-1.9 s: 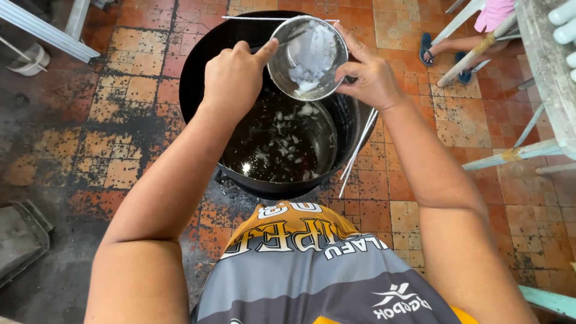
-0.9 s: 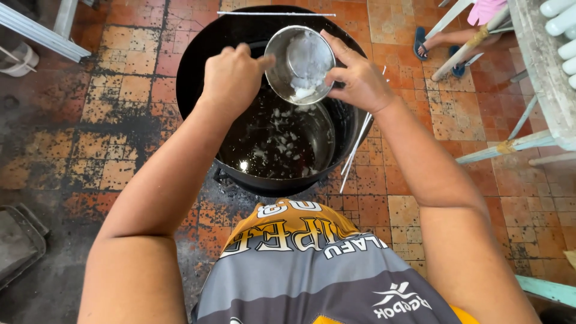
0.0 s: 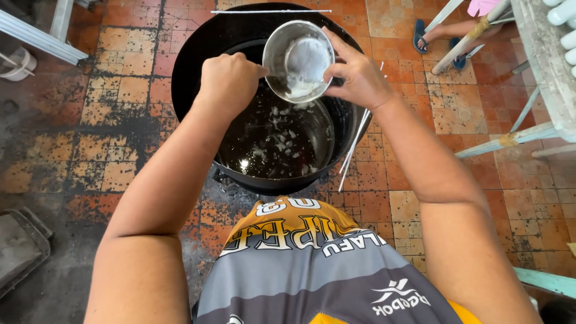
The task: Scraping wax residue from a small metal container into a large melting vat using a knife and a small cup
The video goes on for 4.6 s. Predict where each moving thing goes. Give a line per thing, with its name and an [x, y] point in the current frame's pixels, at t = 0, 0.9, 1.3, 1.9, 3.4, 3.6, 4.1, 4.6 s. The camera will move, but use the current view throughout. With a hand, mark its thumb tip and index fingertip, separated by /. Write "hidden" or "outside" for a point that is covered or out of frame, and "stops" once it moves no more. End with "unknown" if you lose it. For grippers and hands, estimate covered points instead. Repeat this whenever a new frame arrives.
small metal cup: [299, 61] [288, 78] [291, 77] [296, 78] [327, 47] [330, 47] [332, 51] [353, 37]
knife with a dark handle: hidden [232, 68] [256, 96] [259, 67] [285, 85] [319, 86] [316, 57] [337, 67]
left hand: [239, 68]/[270, 61] [235, 88]/[226, 67] [246, 93]/[241, 78] [254, 99]/[253, 70] [265, 102]/[279, 80] [287, 111]/[308, 86] [289, 80]/[308, 61] [305, 99]/[325, 62]
right hand: [319, 87]/[328, 82] [310, 87]/[283, 99] [317, 90]/[285, 100] [317, 95]/[287, 100] [318, 85]/[337, 84] [321, 90]/[339, 88] [327, 91]/[346, 84] [334, 80]/[343, 85]

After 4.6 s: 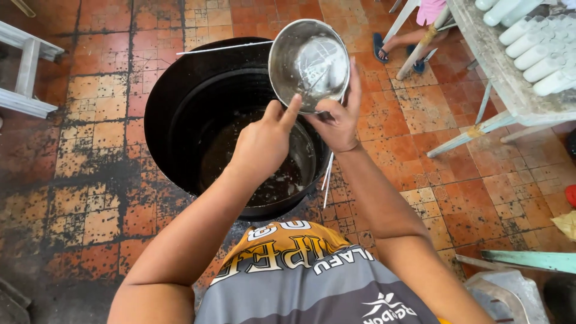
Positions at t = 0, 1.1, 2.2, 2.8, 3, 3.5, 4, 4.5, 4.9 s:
small metal cup: [309, 66] [325, 74] [332, 76] [328, 81] [326, 83] [314, 85] [299, 79] [269, 78] [263, 80]
knife with a dark handle: [300, 94] [302, 82] [312, 95] [305, 94] [301, 94] [301, 106] [278, 100] stops
left hand: [275, 127]/[288, 90] [291, 126]/[306, 90] [289, 128]/[306, 99] [286, 129]/[303, 99] [286, 129]/[301, 98] [274, 131]/[290, 100] [256, 129]/[272, 99] [226, 96]/[238, 77] [227, 102]/[236, 81]
right hand: [299, 106]/[308, 109] [312, 108]/[325, 115] [315, 109]/[327, 117] [316, 112]/[327, 120] [316, 117]/[326, 124] [307, 115]/[315, 123] [294, 114]/[305, 119] [284, 102]/[300, 99] [282, 103]/[296, 100]

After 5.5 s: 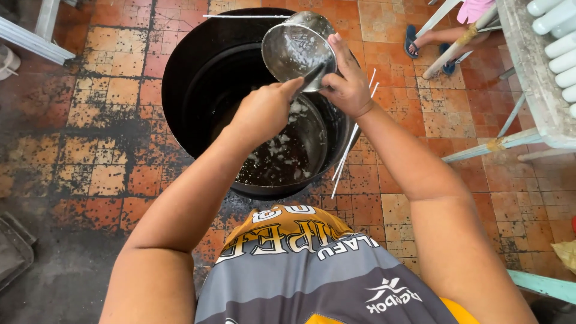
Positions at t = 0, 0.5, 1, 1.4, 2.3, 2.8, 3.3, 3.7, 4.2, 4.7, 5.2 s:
small metal cup: [299, 53] [302, 58] [303, 47] [304, 54] [294, 59] [291, 76] [285, 69] [285, 70] [288, 72] [287, 89] [289, 116]
knife with a dark handle: [306, 81] [275, 46] [272, 42] [270, 38] [274, 52] [250, 41] [230, 76] [241, 80] [239, 75] [236, 80] [217, 133]
left hand: [276, 100]/[295, 78] [251, 69]/[270, 51] [245, 61]/[263, 46] [260, 53]/[280, 44] [244, 68]/[272, 51] [227, 69]/[244, 44] [236, 90]/[234, 77] [241, 95]/[239, 83] [238, 94]/[236, 77] [229, 105]/[231, 87] [212, 152]/[214, 139]
right hand: [310, 80]/[328, 83] [318, 80]/[333, 80] [320, 70]/[338, 68] [322, 77]/[337, 70] [315, 75]/[330, 75] [305, 72]/[316, 70] [310, 75]/[278, 96] [311, 82]/[278, 96] [312, 75]/[292, 89] [292, 116]/[308, 109] [294, 125]/[306, 131]

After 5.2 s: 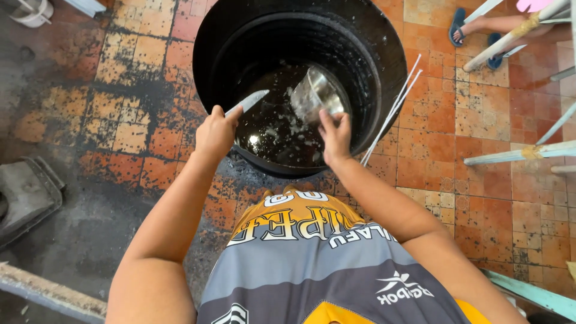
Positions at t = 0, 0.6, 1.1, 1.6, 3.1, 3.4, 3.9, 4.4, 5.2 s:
small metal cup: [319, 97] [318, 108] [328, 112] [332, 113] [389, 139] [514, 253] outside outside outside
knife with a dark handle: [243, 106] [172, 147] [204, 168] hidden [285, 85] [396, 124] [476, 222] [505, 218] outside
left hand: [235, 125]/[239, 112] [161, 166]/[175, 150] [192, 169]/[196, 166] [206, 135]/[211, 136] [267, 105]/[276, 88] [383, 142]/[391, 122] [471, 219]/[478, 211] [500, 220]/[500, 219] outside
right hand: [323, 107]/[334, 115] [315, 131]/[324, 137] [325, 133]/[331, 139] [325, 134]/[331, 142] [372, 177]/[383, 179] [479, 277]/[491, 284] outside outside outside

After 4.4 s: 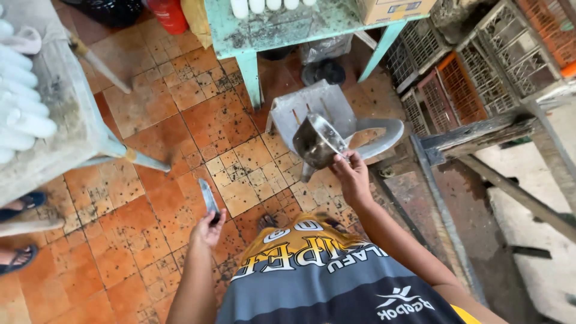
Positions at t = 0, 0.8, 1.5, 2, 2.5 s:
small metal cup: [320, 141] [369, 101] [391, 102] [374, 174] outside
knife with a dark handle: [210, 202] [231, 68] [221, 16] hidden hidden
left hand: [215, 207]/[214, 203] [241, 77]/[234, 74] [226, 28]/[222, 20] unknown
right hand: [334, 155]/[340, 156] [375, 119]/[382, 122] [358, 109]/[366, 117] [342, 170]/[347, 180] [331, 316]/outside

